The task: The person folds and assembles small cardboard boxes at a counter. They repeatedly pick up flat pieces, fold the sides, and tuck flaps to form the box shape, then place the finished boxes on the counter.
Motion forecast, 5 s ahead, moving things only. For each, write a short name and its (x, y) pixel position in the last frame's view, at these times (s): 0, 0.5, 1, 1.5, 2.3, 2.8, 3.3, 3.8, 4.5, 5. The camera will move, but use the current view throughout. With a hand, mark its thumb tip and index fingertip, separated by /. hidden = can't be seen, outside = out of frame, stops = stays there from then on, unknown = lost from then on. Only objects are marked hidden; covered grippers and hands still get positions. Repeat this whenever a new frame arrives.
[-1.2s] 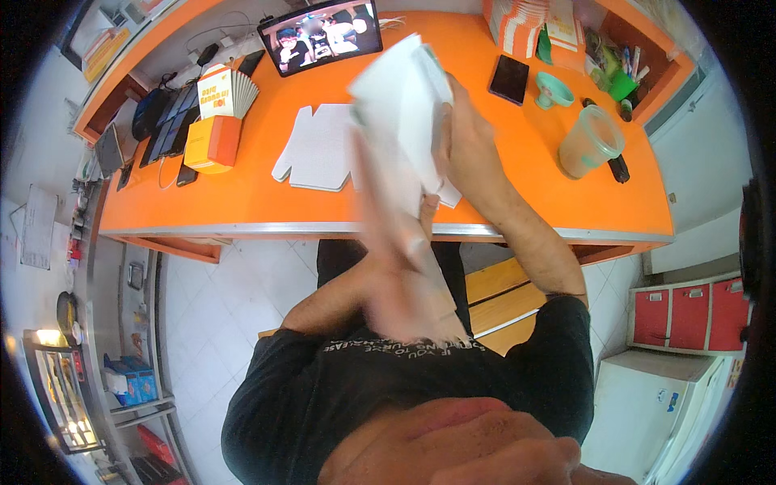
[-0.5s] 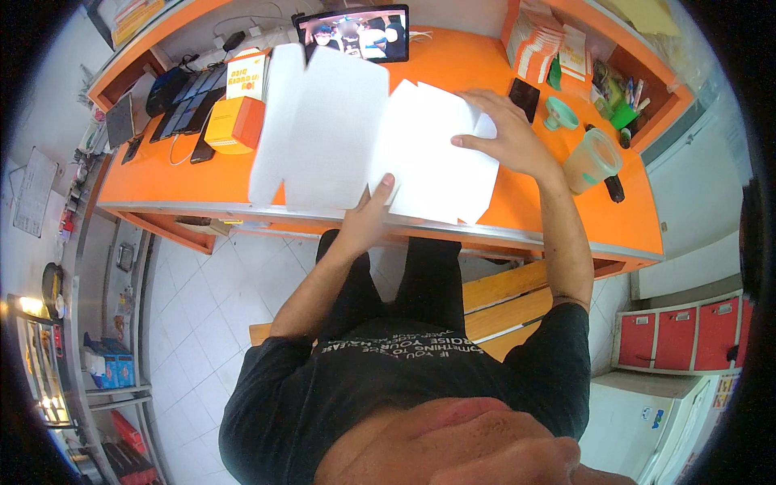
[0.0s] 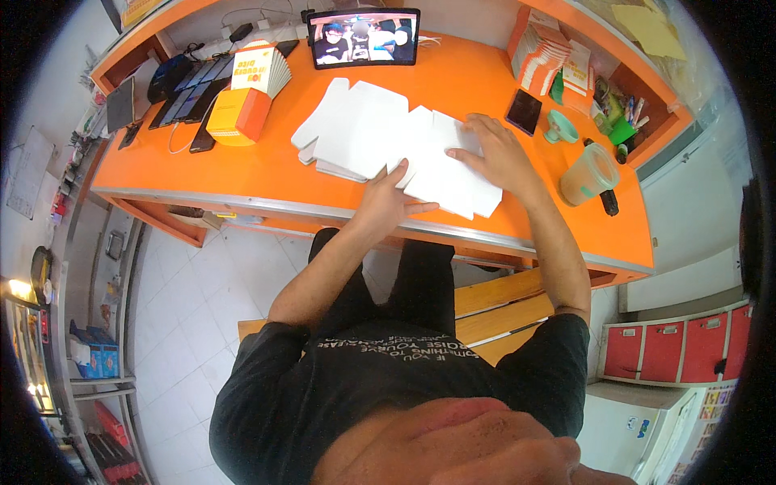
stack of flat white box blanks: (400, 148) (416, 128) stops
printed orange, green and white box blank: (400, 142) (401, 140) (471, 32) (377, 31) outside outside outside (459, 12) (329, 3) (319, 8)
left hand: (402, 156)/(410, 159) (400, 155)/(417, 159) (372, 187)/(393, 172) (357, 34)/(398, 25) outside outside outside outside outside outside
right hand: (453, 154)/(466, 125) (459, 141)/(475, 125) (531, 60)/(526, 47) (472, 76)/(455, 59) outside outside outside outside outside outside

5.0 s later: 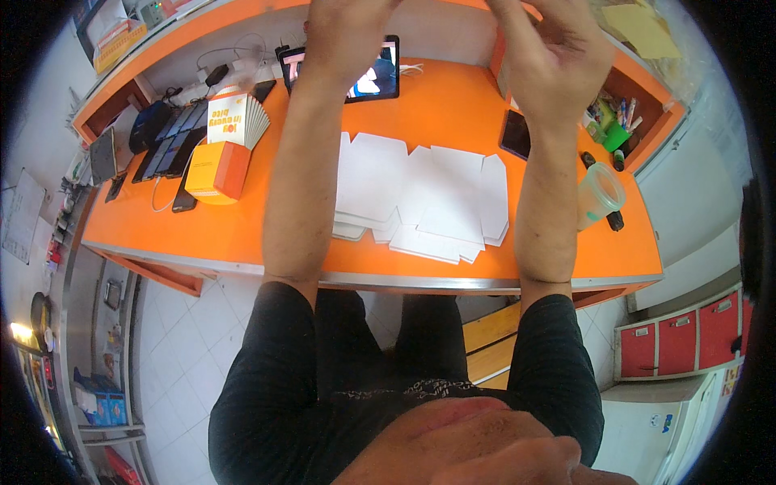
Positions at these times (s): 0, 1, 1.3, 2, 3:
printed orange, green and white box blank: (278, 50) (256, 67) (276, 64) (283, 59) (320, 76)
left hand: outside (458, 12)/outside (457, 16)/outside (461, 15)/outside outside
right hand: outside outside (497, 0)/outside outside outside

